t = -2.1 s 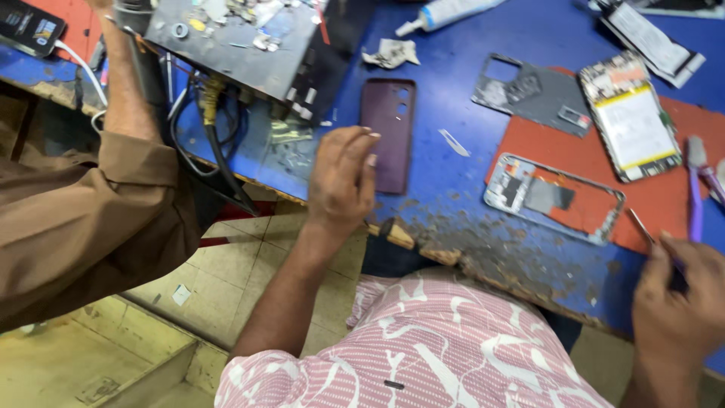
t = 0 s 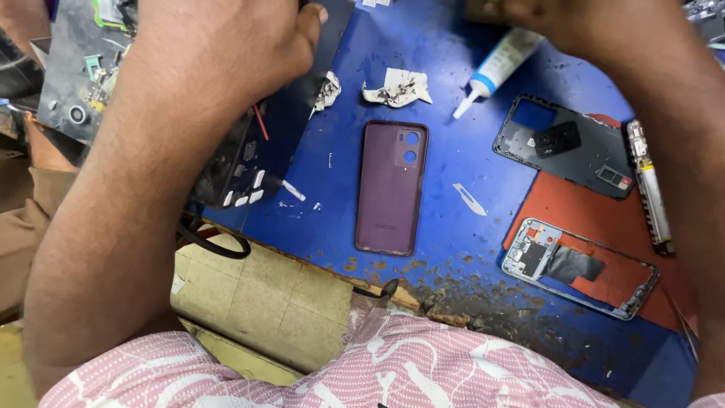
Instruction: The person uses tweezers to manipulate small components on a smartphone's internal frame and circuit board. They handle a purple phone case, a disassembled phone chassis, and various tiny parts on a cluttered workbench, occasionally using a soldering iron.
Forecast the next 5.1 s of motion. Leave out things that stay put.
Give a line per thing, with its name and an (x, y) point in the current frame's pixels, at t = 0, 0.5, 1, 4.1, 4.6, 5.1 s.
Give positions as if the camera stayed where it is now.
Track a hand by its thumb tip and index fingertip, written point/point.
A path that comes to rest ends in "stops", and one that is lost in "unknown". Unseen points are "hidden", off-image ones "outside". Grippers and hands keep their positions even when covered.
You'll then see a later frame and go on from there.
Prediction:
purple phone case: (391, 188) (391, 188) (391, 188) (412, 193) stops
black metal equipment box: hidden hidden (200, 117) hidden (190, 104) (194, 112)
crumpled white tissue: (398, 88) (398, 88) hidden hidden (491, 128) (491, 128)
small clear plastic bag: hidden hidden hidden (412, 55) (439, 62) (439, 62)

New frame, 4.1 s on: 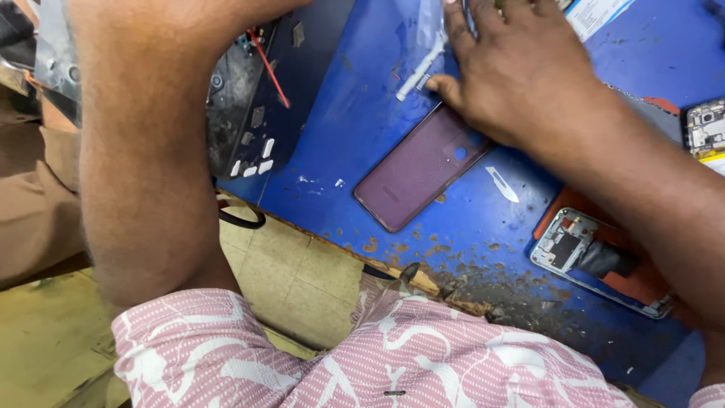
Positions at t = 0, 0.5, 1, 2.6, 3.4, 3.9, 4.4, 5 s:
black metal equipment box: hidden (196, 69) (199, 77) (242, 63) stops
small clear plastic bag: (432, 25) (460, 33) (460, 33) hidden hidden (394, 28) hidden hidden

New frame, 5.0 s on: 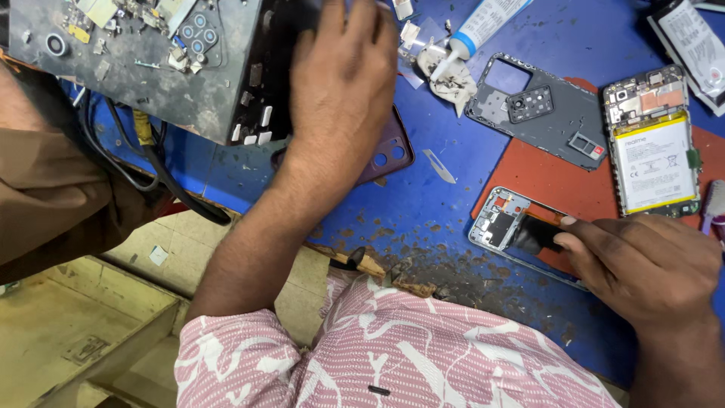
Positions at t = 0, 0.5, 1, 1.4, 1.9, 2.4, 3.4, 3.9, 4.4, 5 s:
left hand: (373, 64)/(380, 20) (374, 74)/(399, 48) (371, 62)/(392, 23) (366, 55)/(380, 38) (385, 93)/(413, 79) (382, 100)/(405, 87) (357, 67)/(374, 55) (365, 58)/(383, 33) (375, 36)/(396, 9) (391, 43)/(397, 28)

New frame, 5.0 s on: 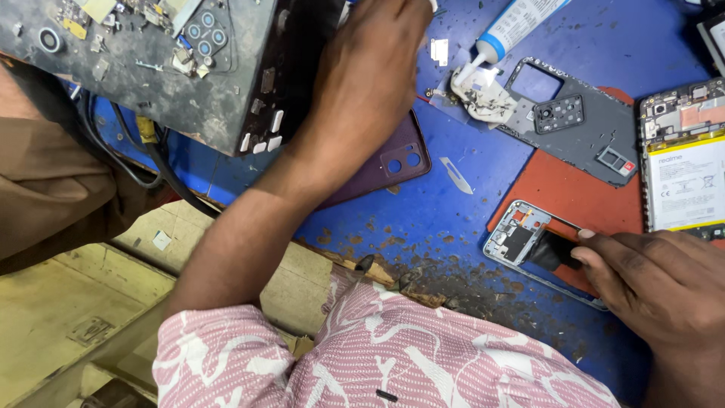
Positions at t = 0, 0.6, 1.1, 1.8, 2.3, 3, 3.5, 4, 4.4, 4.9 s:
tiny blue phone button strip: hidden hidden (423, 56) (411, 70) (413, 69) hidden hidden hidden hidden (475, 239)
left hand: (411, 40)/(419, 24) (418, 14)/(421, 8) (416, 68)/(429, 27) (411, 83)/(412, 38) (413, 85)/(418, 37) (395, 81)/(408, 81) (412, 153)/(419, 140) (444, 240)/(458, 230) (447, 246)/(460, 222) (463, 247)/(477, 224)
right hand: (581, 247)/(593, 239) (576, 241)/(591, 232) (577, 242)/(591, 236) (578, 245)/(594, 237) (578, 243)/(592, 237) (583, 244)/(600, 237) (686, 302)/(697, 298) (680, 309)/(687, 307) (529, 221)/(536, 213) (466, 171)/(476, 154)

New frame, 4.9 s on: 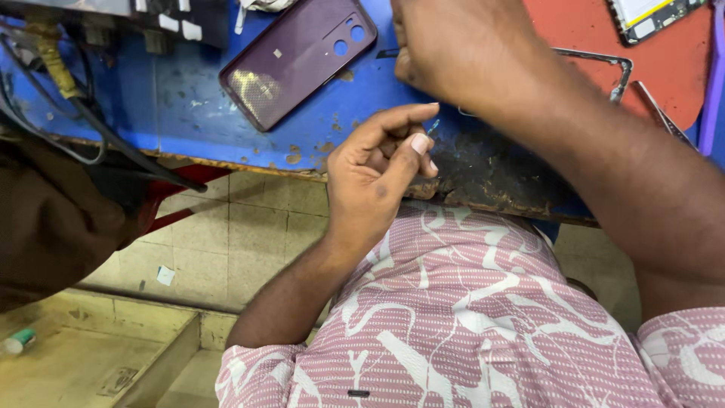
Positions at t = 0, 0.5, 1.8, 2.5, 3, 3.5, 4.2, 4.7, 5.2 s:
scalpel blade: (389, 53) (621, 110) hidden (580, 138) (582, 140) (590, 144) (592, 151) (596, 150) (596, 140)
tiny blue phone button strip: (433, 126) (442, 131) (511, 138) (520, 138) (524, 139) (524, 142) stops
left hand: (422, 139)/(429, 107) (436, 136)/(454, 117) (505, 154)/(514, 120) (512, 151)/(519, 119) (516, 154)/(524, 122) (518, 152)/(524, 130) (514, 154)/(518, 137) (511, 157)/(516, 131) (515, 159)/(513, 132)
right hand: (409, 59)/(413, 35) (634, 93)/(639, 88) (586, 143)/(604, 124) (550, 140)/(555, 127) (550, 140)/(557, 129) (560, 147)/(563, 130) (545, 150)/(557, 139) (546, 149)/(557, 140) (554, 145)/(555, 136)

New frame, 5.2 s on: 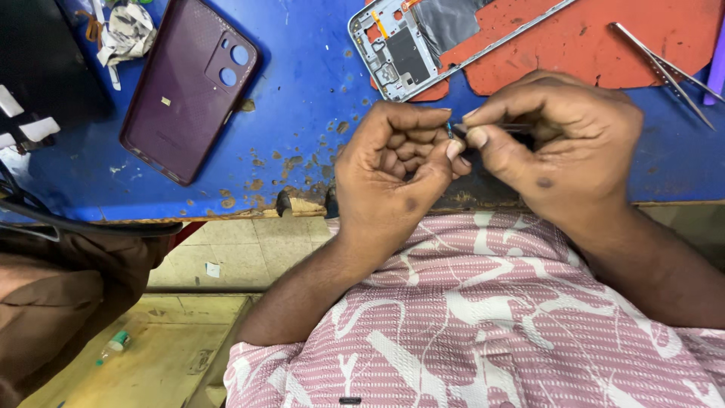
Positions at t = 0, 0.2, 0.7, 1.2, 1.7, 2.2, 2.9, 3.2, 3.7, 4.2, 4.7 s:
metal tweezers: (664, 69) (664, 69) (664, 69) (696, 113) (581, 118) (573, 139) (571, 131) (614, 133) (568, 168) (559, 130) (551, 103)
scalpel blade: (489, 128) (495, 124) (541, 66) (531, 85) stops
tiny blue phone button strip: (451, 129) (455, 128) (464, 137) (461, 138) (459, 140) (455, 138) (456, 138) (460, 142) (476, 157) (478, 163) (478, 157)
left hand: (450, 147)/(440, 118) (456, 149)/(445, 116) (448, 147)/(457, 124) (441, 149)/(439, 118) (440, 153)/(435, 120) (435, 153)/(433, 119) (437, 152)/(426, 105) (439, 150)/(430, 114) (464, 170)/(459, 149) (462, 173)/(464, 170) (463, 160)/(464, 164)
right hand: (480, 127)/(481, 115) (487, 123)/(491, 110) (559, 93)/(558, 83) (648, 112)/(659, 99) (523, 128)/(554, 105) (505, 134)/(535, 113) (517, 131)/(536, 117) (548, 126)/(537, 121) (483, 154)/(497, 141) (496, 161)/(497, 157) (498, 151)/(496, 156)

